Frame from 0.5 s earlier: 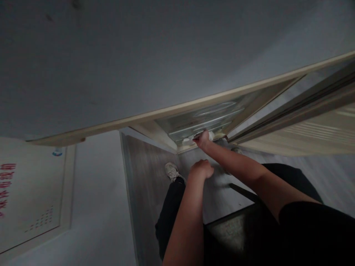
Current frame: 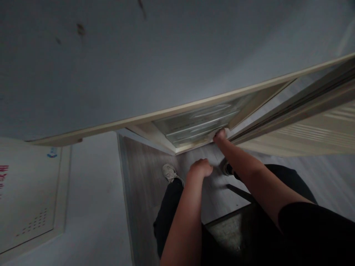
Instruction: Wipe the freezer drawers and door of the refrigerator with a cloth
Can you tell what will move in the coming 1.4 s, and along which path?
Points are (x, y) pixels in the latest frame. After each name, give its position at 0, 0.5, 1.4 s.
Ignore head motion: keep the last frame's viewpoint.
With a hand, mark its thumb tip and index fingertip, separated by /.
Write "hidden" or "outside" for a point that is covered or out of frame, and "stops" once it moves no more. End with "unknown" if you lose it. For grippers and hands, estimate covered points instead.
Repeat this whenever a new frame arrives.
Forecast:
white cloth: (225, 132) (221, 139) (337, 186)
left hand: (213, 167)/(208, 166) (225, 145)/(222, 147) outside/(343, 207)

